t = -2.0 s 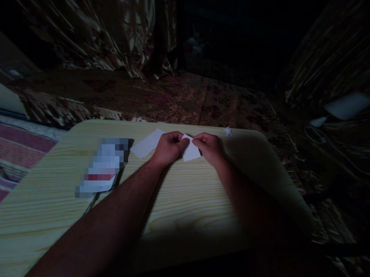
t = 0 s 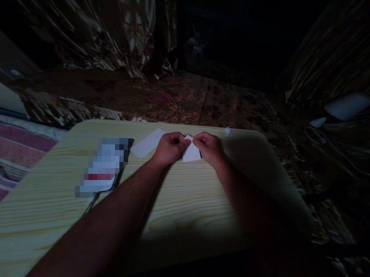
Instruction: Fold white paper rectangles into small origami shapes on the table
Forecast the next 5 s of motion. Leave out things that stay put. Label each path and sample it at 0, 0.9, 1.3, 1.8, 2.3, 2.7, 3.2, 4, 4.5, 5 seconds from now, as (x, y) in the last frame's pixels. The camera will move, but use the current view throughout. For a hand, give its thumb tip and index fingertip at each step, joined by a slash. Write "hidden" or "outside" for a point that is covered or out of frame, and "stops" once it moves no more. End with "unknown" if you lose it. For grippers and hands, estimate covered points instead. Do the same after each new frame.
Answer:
white folded origami paper: (191, 151) (193, 148) (193, 147) (191, 153) (190, 154) (189, 153) (190, 154) (190, 155) (189, 149) (193, 137)
left hand: (192, 141)/(187, 145) (191, 140)/(182, 144) (189, 139)/(183, 142) (192, 142)/(186, 143) (188, 141)/(186, 141) (186, 138)/(185, 139) (189, 142)/(187, 141) (187, 141)/(187, 143) (184, 136)/(184, 139) (187, 141)/(185, 132)

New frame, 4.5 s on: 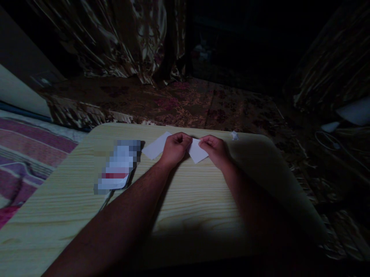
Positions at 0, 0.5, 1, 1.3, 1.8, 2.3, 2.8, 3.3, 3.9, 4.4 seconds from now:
white folded origami paper: (197, 152) (200, 140) (197, 141) (196, 141) (197, 143) (196, 141) (196, 146) (196, 143) stops
left hand: (193, 139)/(192, 142) (195, 144)/(193, 135) (195, 141)/(193, 135) (193, 141)/(191, 135) (195, 142)/(194, 143) (194, 140)/(190, 133) (193, 142)/(192, 134) (193, 141)/(192, 134) (189, 141)/(192, 132) (193, 142)/(194, 136)

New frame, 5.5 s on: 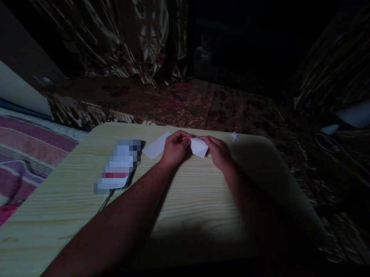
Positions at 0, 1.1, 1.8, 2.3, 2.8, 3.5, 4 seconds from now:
left hand: (191, 140)/(191, 139) (193, 141)/(190, 137) (200, 147)/(200, 144) (198, 144)/(195, 145) (198, 146)/(196, 145) (195, 145)/(195, 144) (197, 146)/(198, 142)
right hand: (206, 138)/(197, 138) (193, 152)/(195, 144) (198, 144)/(199, 137) (204, 142)/(206, 141) (202, 143)/(202, 144) stops

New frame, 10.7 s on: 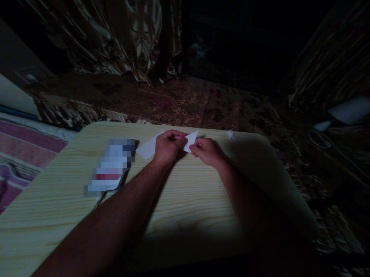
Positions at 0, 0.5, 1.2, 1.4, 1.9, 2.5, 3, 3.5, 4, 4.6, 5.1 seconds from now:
left hand: (188, 138)/(185, 136) (187, 139)/(184, 135) (188, 140)/(184, 135) (188, 139)/(184, 135) (190, 139)/(187, 137) (197, 146)/(194, 150) (196, 148)/(193, 150) (196, 146)/(193, 148) (192, 142)/(190, 144) (190, 141)/(188, 145) (190, 140)/(192, 139)
right hand: (190, 147)/(193, 151) (189, 146)/(193, 152) (188, 150)/(192, 153) (188, 149)/(194, 153) (191, 147)/(196, 149) (195, 142)/(200, 145) (209, 134)/(210, 135) (200, 139)/(204, 142) (196, 142)/(200, 143) (195, 142)/(194, 140) (197, 144)/(192, 143)

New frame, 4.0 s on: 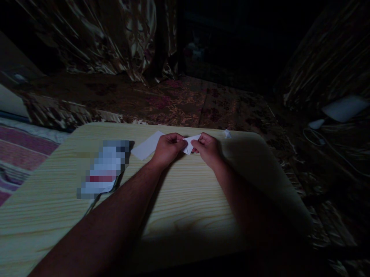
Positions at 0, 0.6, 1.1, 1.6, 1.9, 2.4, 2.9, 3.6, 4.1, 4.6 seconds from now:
left hand: (188, 142)/(186, 144) (186, 141)/(184, 146) (186, 140)/(188, 139) (184, 138)/(183, 137) (183, 137)/(181, 136) (189, 142)/(188, 136) (187, 141)/(183, 137) (187, 140)/(183, 137) stops
right hand: (192, 141)/(196, 143) (191, 142)/(190, 140) (193, 144)/(188, 143) (193, 141)/(194, 139) (190, 142)/(191, 143) (190, 144)/(190, 145) (189, 143)/(192, 139) (189, 142)/(191, 142) stops

